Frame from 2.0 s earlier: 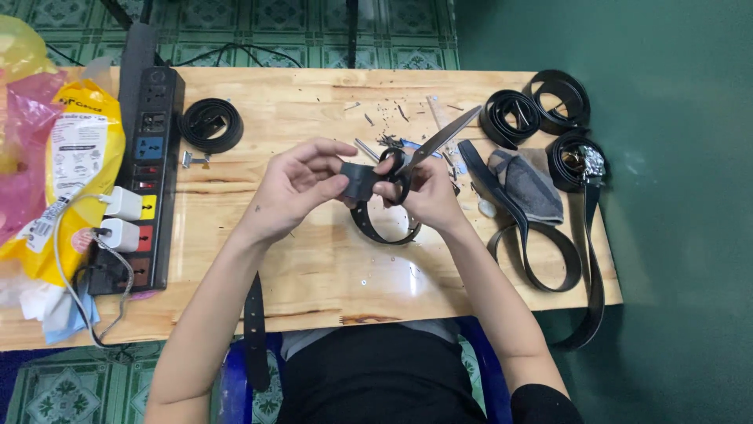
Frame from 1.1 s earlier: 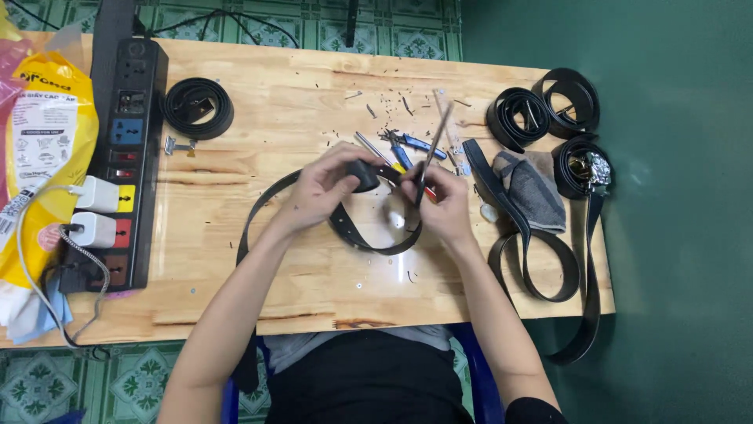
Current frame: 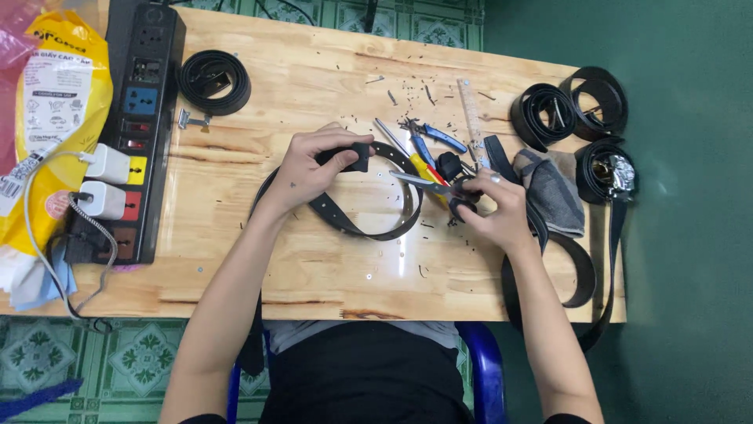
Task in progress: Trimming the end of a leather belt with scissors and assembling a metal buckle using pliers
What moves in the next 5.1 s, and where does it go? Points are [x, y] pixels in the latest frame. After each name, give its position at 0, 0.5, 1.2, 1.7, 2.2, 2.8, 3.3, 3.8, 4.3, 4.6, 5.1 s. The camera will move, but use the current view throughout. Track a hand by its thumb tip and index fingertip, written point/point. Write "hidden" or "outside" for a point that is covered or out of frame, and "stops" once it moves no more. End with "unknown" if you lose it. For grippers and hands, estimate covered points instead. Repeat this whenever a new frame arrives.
black-handled scissors: [440, 188] [429, 163] [419, 170] [422, 169] [436, 152] [434, 151] [431, 147] [429, 148] [430, 152] [432, 156] [437, 153]
black leather belt strap with punched holes: [353, 228] [353, 228] [346, 212] [348, 201] [366, 175] [369, 171] [369, 166] [369, 165] [370, 163] [369, 86] [371, 87]
left hand: [361, 150]/[373, 138] [363, 141]/[370, 131] [366, 126]/[371, 117] [373, 115]/[379, 107] [362, 111]/[366, 105] [367, 110]/[368, 113] [371, 109]/[373, 112] [372, 111]/[374, 116] [373, 110]/[375, 115] [374, 115]/[376, 120] [379, 115]/[380, 120]
right hand: [453, 201]/[461, 189] [442, 174]/[454, 162] [430, 186]/[443, 172] [432, 183]/[443, 173] [450, 166]/[459, 149] [444, 165]/[454, 151] [444, 161]/[455, 149] [446, 161]/[455, 152] [443, 163]/[451, 153] [444, 167]/[451, 156] [454, 165]/[461, 154]

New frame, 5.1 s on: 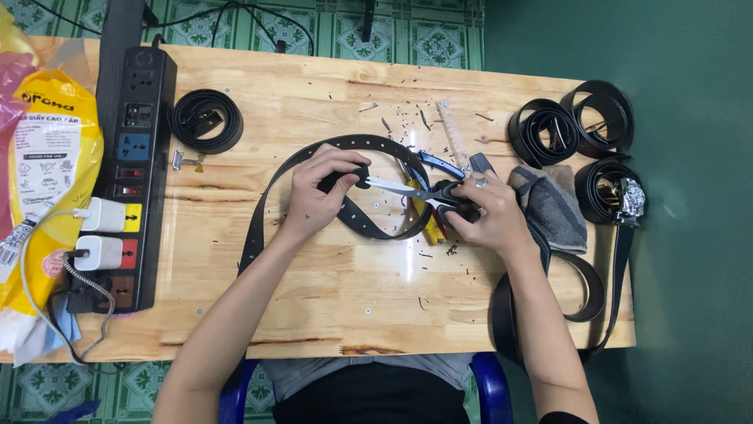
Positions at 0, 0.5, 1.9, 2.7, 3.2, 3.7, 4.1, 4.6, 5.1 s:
left hand: [362, 170]/[365, 173] [358, 168]/[361, 172] [362, 176]/[361, 178] [366, 177]/[360, 181] [366, 176]/[355, 183] [354, 173]/[343, 178] [356, 173]/[344, 179] [367, 178]/[355, 182] [358, 174]/[354, 178]

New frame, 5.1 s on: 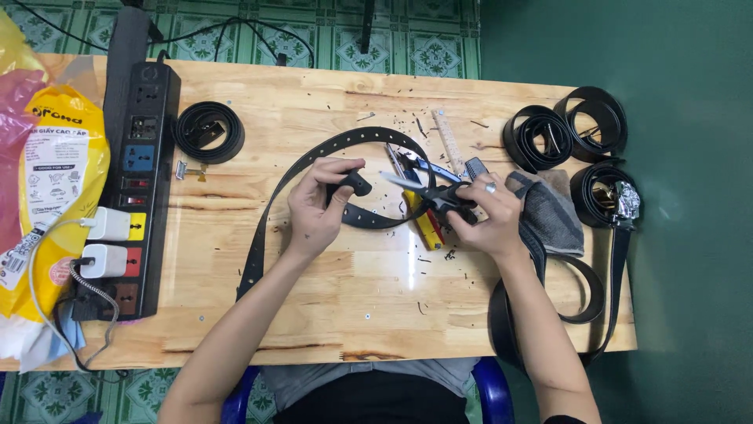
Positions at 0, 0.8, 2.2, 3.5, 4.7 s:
left hand: [354, 182]/[350, 186] [357, 183]/[353, 186] [348, 178]/[338, 193] [325, 187]/[343, 196] [333, 190]/[337, 205]

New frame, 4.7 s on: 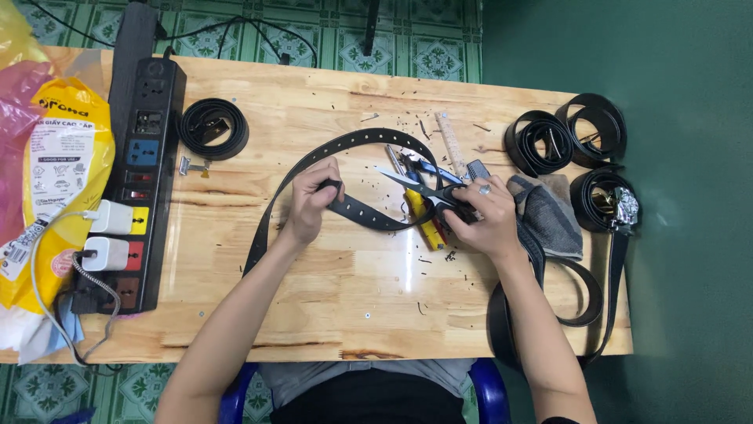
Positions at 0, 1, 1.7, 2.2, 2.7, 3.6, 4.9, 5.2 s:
black-handled scissors: [431, 192] [427, 199] [424, 201] [423, 202] [427, 196] [441, 186] [419, 211] [412, 216]
left hand: [338, 188]/[340, 203] [348, 183]/[343, 196] [350, 183]/[340, 191] [356, 186]/[342, 191] [359, 179]/[354, 183] [347, 173]/[346, 173] [357, 177]/[360, 188] [359, 180]/[362, 192]
right hand: [443, 203]/[453, 199] [441, 208]/[456, 197] [442, 209]/[458, 200] [442, 208]/[457, 200] [442, 207]/[459, 196] [456, 198]/[466, 185] [427, 234]/[432, 229] [416, 244]/[429, 239]

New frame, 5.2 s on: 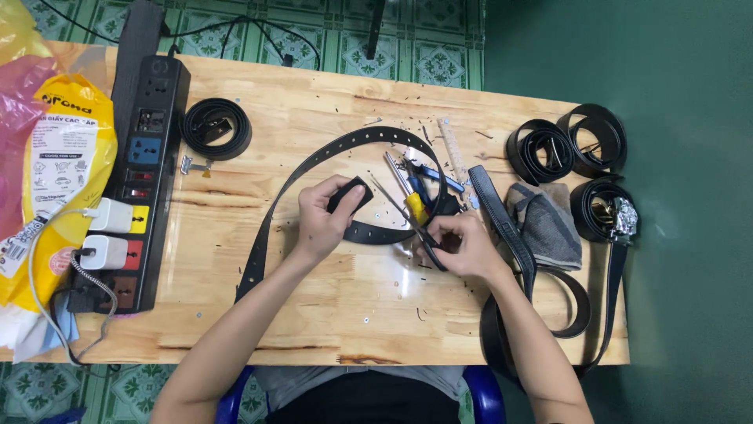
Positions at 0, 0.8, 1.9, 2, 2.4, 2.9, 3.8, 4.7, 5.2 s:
left hand: [362, 186]/[365, 198] [364, 197]/[373, 206] [373, 206]/[380, 216] [373, 207]/[380, 218] [374, 206]/[381, 217] [373, 208]/[383, 212] [372, 207]/[380, 214] stops

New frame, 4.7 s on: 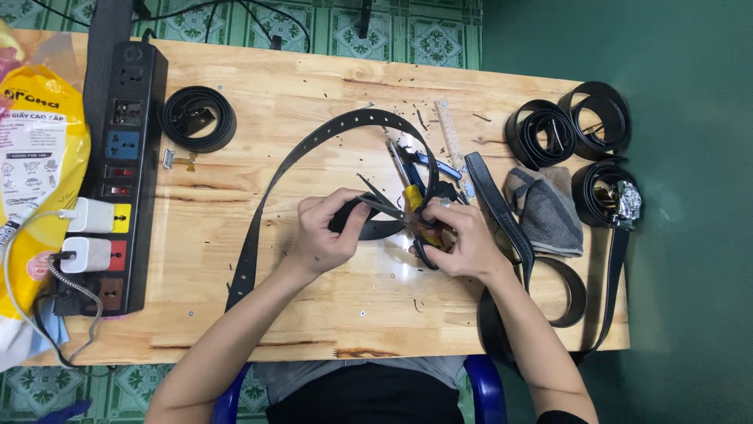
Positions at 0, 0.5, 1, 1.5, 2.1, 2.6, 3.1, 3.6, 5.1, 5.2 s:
right hand: [416, 247]/[430, 233] [412, 246]/[429, 235] [414, 243]/[430, 234] [408, 249]/[429, 234] [409, 247]/[432, 237] [405, 250]/[430, 235] [403, 249]/[429, 236] [404, 251]/[427, 238] [413, 254]/[425, 248] [414, 253]/[423, 249]

